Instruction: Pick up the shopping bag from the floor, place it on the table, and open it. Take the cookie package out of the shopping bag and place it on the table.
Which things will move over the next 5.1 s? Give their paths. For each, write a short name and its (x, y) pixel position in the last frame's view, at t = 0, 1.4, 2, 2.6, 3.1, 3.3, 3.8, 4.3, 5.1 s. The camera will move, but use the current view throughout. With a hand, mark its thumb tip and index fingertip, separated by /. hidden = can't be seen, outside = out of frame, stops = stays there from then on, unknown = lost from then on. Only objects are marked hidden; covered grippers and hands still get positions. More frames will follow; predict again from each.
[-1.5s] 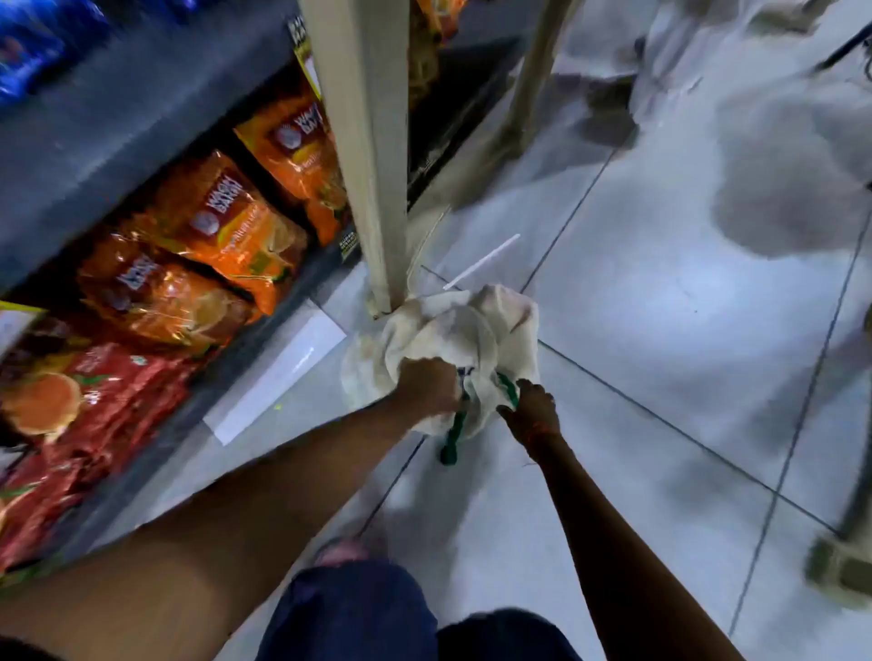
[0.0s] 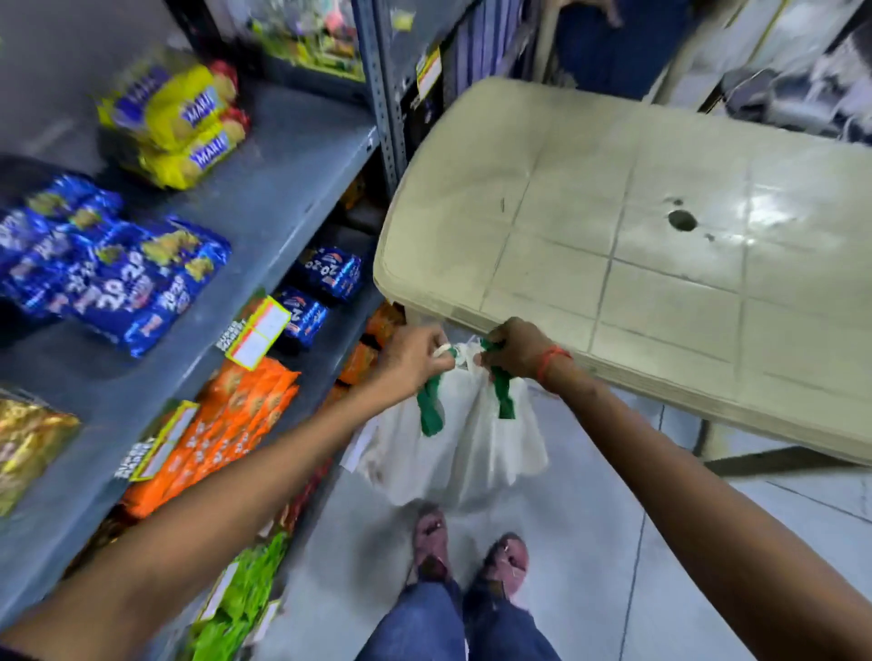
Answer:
white cloth bag with green handles: (452, 429) (514, 140) (490, 163) (486, 174) (488, 173) (487, 179) (496, 167) (499, 169) (480, 187)
left hand: (445, 354)/(441, 351) (509, 116)/(502, 114) (515, 163)/(534, 142) (456, 136)/(450, 137) (454, 97)/(450, 109) (463, 121)/(451, 105) (481, 206)/(500, 175) (475, 188)/(436, 200) (460, 168)/(449, 123)
right hand: (477, 353)/(489, 353) (551, 97)/(564, 111) (522, 182)/(538, 181) (586, 203)/(590, 204) (589, 183)/(590, 188) (586, 194)/(604, 184) (518, 205)/(522, 206) (526, 194)/(527, 190) (526, 160)/(542, 140)

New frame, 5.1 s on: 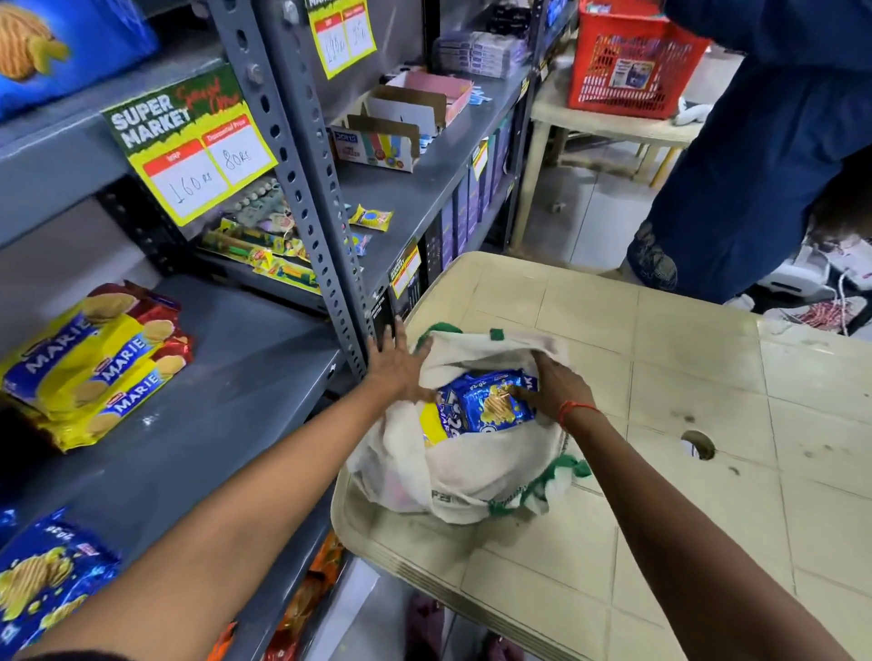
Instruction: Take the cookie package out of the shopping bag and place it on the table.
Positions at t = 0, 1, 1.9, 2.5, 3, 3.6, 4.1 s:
blue 20-20 cookie pack: (488, 402) (495, 417) (651, 418) (662, 452) stops
yellow Marie biscuit pack: hidden hidden (522, 408) (522, 408) (522, 409) (534, 417) (722, 422)
left hand: (437, 397)/(426, 338) (483, 408)/(462, 395) (630, 421)/(629, 402) (558, 402)/(557, 393) (519, 405)/(504, 396) (518, 361)/(501, 415) (714, 441)/(708, 427)
right hand: (515, 389)/(533, 358) (504, 427)/(529, 404) (669, 416)/(666, 414) (600, 417)/(594, 413) (531, 410)/(545, 401) (585, 399)/(577, 410) (721, 433)/(723, 429)

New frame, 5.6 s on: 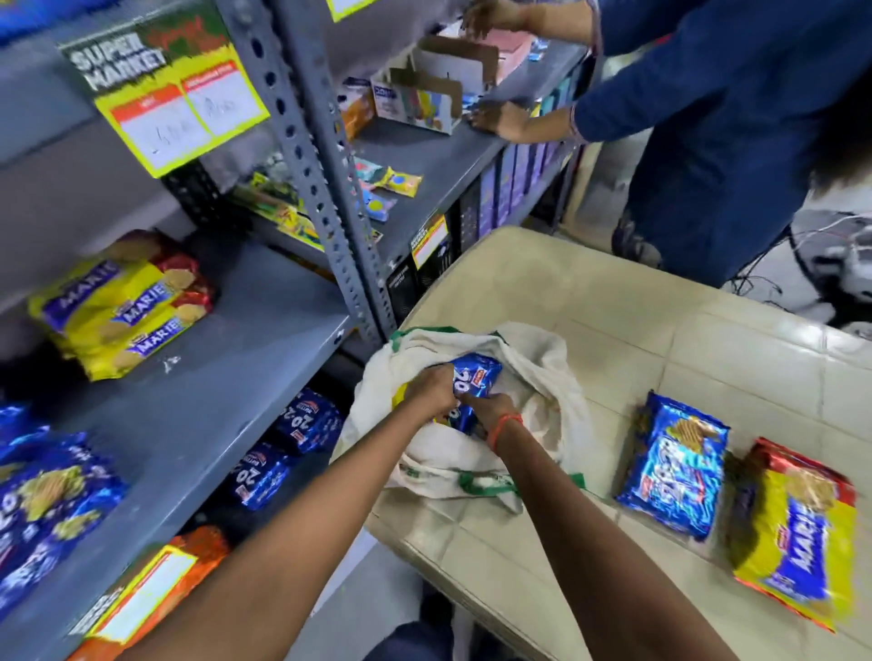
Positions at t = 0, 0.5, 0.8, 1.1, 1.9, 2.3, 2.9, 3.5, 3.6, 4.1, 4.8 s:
white cloth bag with green handles: (470, 412) (470, 412) (470, 412) (470, 412) (470, 412) (470, 412) (470, 412) (470, 412) (470, 412) (470, 412) (463, 436)
blue 20-20 cookie pack: (470, 386) (452, 388) (467, 389) (543, 402) outside outside stops
yellow Marie biscuit pack: (402, 395) (402, 395) (402, 395) (402, 395) (402, 395) (402, 395) (402, 395) (414, 410) (415, 415) (425, 410) (450, 397)
left hand: (459, 396)/(455, 377) (445, 387)/(444, 364) (442, 356)/(454, 327) (534, 353)/(531, 353) outside outside (512, 417)/(515, 402) (413, 448)/(383, 385) (409, 458)/(377, 384) (412, 437)/(384, 368) (394, 416)/(397, 364)
right hand: (458, 398)/(467, 404) (439, 391)/(446, 397) (464, 393)/(481, 376) (567, 393)/(547, 389) outside outside (561, 421)/(551, 430) (409, 425)/(422, 433) (403, 429)/(417, 431) (414, 422)/(429, 419) (459, 427)/(472, 396)

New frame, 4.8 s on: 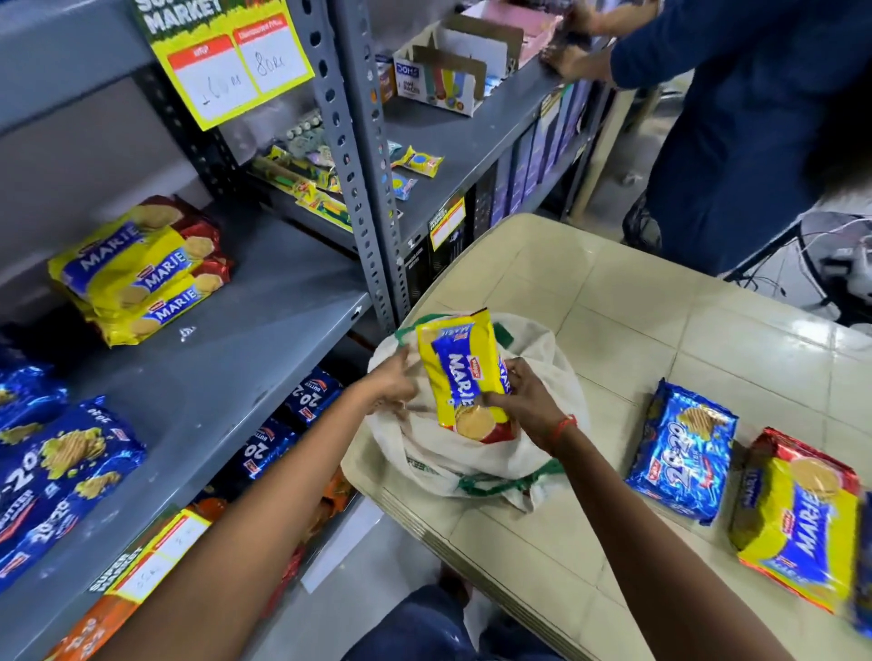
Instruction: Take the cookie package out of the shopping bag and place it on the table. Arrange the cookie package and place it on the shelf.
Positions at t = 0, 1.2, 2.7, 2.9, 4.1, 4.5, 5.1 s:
blue 20-20 cookie pack: (683, 451) (683, 451) (683, 451) (683, 451) (683, 451) (661, 489) (641, 465)
blue 20-20 cookie pack: (864, 566) (864, 566) (864, 566) outside (686, 437) (682, 442) (666, 437)
yellow Marie biscuit pack: (466, 376) outside (834, 516) (846, 518) stops
left hand: (411, 393)/(414, 343) outside (827, 504)/(784, 458) outside (691, 463)/(705, 435) (718, 421)/(677, 370) (679, 403)/(624, 407)
right hand: (476, 405)/(490, 376) outside outside outside (734, 469)/(751, 454) (705, 481)/(718, 488) (725, 473)/(683, 464)

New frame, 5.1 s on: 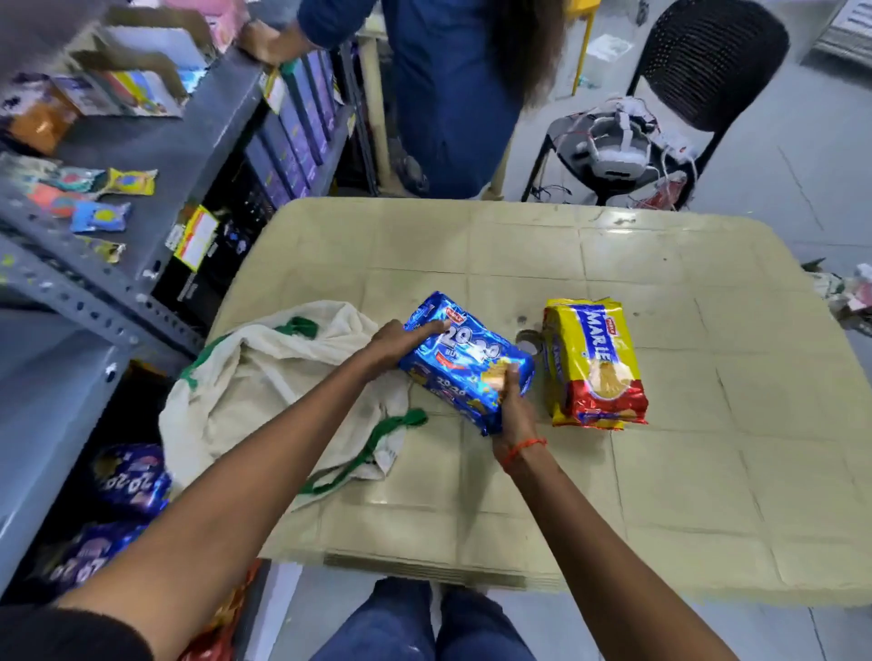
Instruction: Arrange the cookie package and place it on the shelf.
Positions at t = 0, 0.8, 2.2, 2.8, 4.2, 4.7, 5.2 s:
blue 20-20 cookie pack: (452, 388) outside outside stops
yellow Marie biscuit pack: (586, 395) (586, 395) (586, 395) (617, 407) (516, 383) (157, 456) outside
blue 20-20 cookie pack: (467, 354) outside outside stops
yellow Marie biscuit pack: (597, 357) hidden hidden (598, 356) (512, 344) (122, 391) outside
left hand: (446, 323)/(423, 345) outside outside/(114, 640) (576, 359)/(597, 391) (462, 326)/(460, 353) (22, 411)/(92, 430) outside
right hand: (508, 363)/(486, 370) outside (139, 469)/(172, 464) (584, 315)/(615, 302) (556, 300)/(520, 324) (163, 319)/(185, 354) outside

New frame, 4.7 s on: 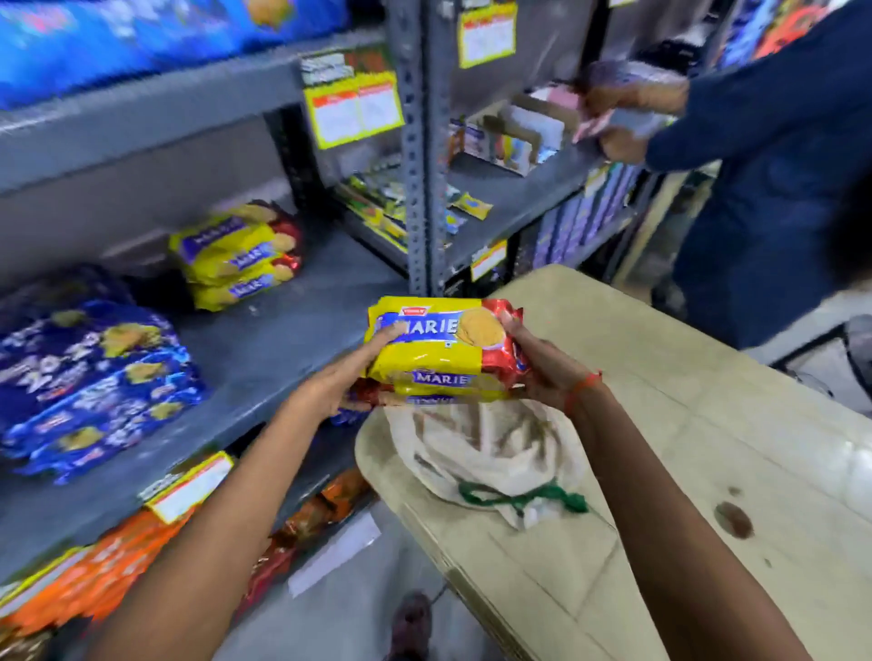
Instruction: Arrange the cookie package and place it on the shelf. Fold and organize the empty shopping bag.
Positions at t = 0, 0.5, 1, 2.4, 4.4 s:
white cloth bag with green handles: (488, 450) (488, 450) (488, 450) (487, 422) (571, 476)
yellow Marie biscuit pack: (436, 395) (307, 324) (310, 327) stops
yellow Marie biscuit pack: (439, 341) (294, 285) stops
left hand: (401, 321)/(400, 351) (257, 276)/(278, 316) (274, 302)/(290, 333) (410, 383)/(404, 367) (421, 450)/(421, 464)
right hand: (498, 313)/(473, 339) (341, 240)/(338, 262) (362, 269)/(365, 295) (630, 414)/(647, 413) (797, 626)/(788, 622)

